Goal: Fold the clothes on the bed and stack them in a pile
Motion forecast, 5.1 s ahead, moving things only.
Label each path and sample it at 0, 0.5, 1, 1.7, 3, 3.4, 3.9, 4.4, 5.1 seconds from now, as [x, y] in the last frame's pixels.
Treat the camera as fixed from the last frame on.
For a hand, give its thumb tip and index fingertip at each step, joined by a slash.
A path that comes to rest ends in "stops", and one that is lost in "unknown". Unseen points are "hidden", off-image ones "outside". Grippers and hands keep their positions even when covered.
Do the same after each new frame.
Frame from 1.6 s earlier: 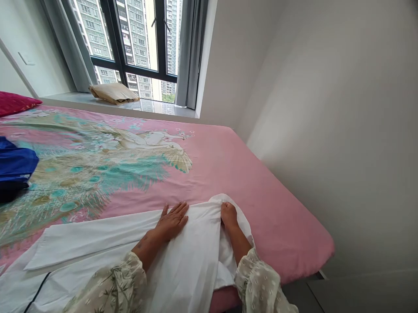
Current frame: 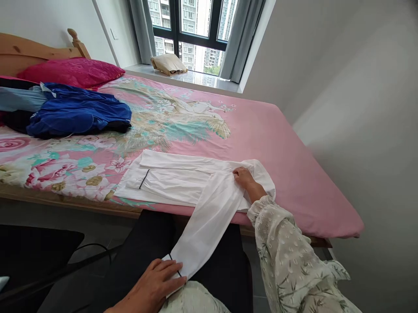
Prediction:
left hand: [165, 289]/[185, 280] [169, 269]/[182, 262] [166, 275]/[182, 265] [170, 290]/[184, 295] [141, 209]/[154, 206] [150, 211]/[149, 206] [151, 134]/[149, 134] [153, 150]/[150, 152] [151, 156]/[150, 161]
right hand: [237, 174]/[232, 174] [236, 175]/[232, 174] [236, 175]/[233, 174] [235, 176]/[232, 175] [234, 176]/[232, 175] [236, 175]/[232, 174] [244, 173]/[237, 174] [239, 166]/[239, 170] [201, 179]/[204, 166]

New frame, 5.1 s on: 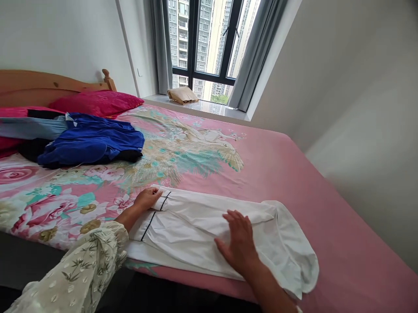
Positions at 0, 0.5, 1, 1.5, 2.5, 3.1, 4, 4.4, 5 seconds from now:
white shirt with black trim: [212, 235] [213, 235] [207, 233] [200, 228] [204, 233] [204, 228] [219, 216] [218, 216] [223, 218]
left hand: [162, 192]/[160, 197] [160, 192]/[161, 187] [186, 212]/[185, 196] [227, 242]/[232, 222] [203, 217]/[199, 198] [248, 224]/[254, 216] [270, 218]/[274, 206] [273, 219]/[276, 215] [282, 208]/[287, 208]
right hand: [222, 232]/[226, 215] [228, 239]/[221, 229] [231, 215]/[230, 211] [262, 204]/[259, 207] [238, 227]/[250, 216] [310, 248]/[306, 245] [324, 265]/[321, 255] [272, 244]/[273, 229] [325, 270]/[314, 273]

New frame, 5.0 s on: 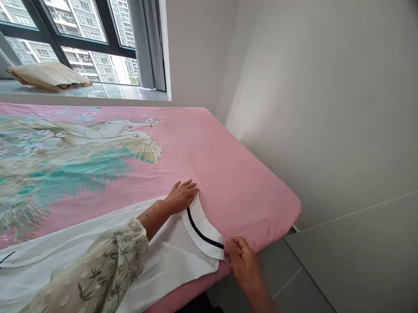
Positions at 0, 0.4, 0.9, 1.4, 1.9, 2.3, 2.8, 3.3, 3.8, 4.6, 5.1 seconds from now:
white shirt with black trim: [104, 261] [103, 263] [93, 269] [78, 299] outside outside outside outside outside outside outside
left hand: [194, 194]/[201, 190] [198, 197]/[200, 187] [187, 259]/[197, 255] outside/[214, 282] [214, 299]/[208, 266] [213, 305]/[210, 274] [215, 288]/[208, 258] [201, 310]/[204, 289] [186, 304]/[186, 270] [168, 288]/[176, 256] [128, 275]/[141, 244]
right hand: [227, 240]/[225, 244] [226, 241]/[225, 256] [224, 245]/[225, 259] [225, 246]/[225, 258] [225, 258]/[221, 255] [221, 256]/[216, 254] [222, 261]/[219, 259] [216, 297]/[204, 272] [214, 287]/[210, 262] [178, 301]/[183, 267] [164, 267]/[157, 253]

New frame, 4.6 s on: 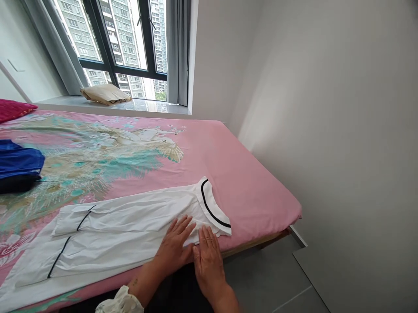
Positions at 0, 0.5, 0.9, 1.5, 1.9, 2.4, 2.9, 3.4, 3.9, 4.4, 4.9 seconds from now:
white shirt with black trim: [134, 233] [121, 236] [118, 234] [117, 233] [115, 234] [121, 228] [123, 230] [128, 246] [128, 246] [118, 242] [114, 244]
left hand: [188, 239]/[195, 221] [163, 228]/[170, 211] [164, 227]/[173, 213] [166, 228]/[171, 213] [165, 227]/[172, 213] [191, 205]/[194, 199] [192, 208]/[192, 194] [149, 228]/[152, 214] [39, 275]/[44, 257] [19, 287]/[32, 266] [21, 287]/[31, 267]
right hand: [195, 248]/[199, 229] [188, 223]/[183, 215] [193, 196]/[190, 192] [161, 215]/[168, 202] [187, 218]/[186, 208] [212, 207]/[209, 208] [199, 209]/[202, 198] [191, 217]/[197, 204] [84, 252]/[80, 240] [63, 240]/[61, 242] [62, 238]/[64, 240]

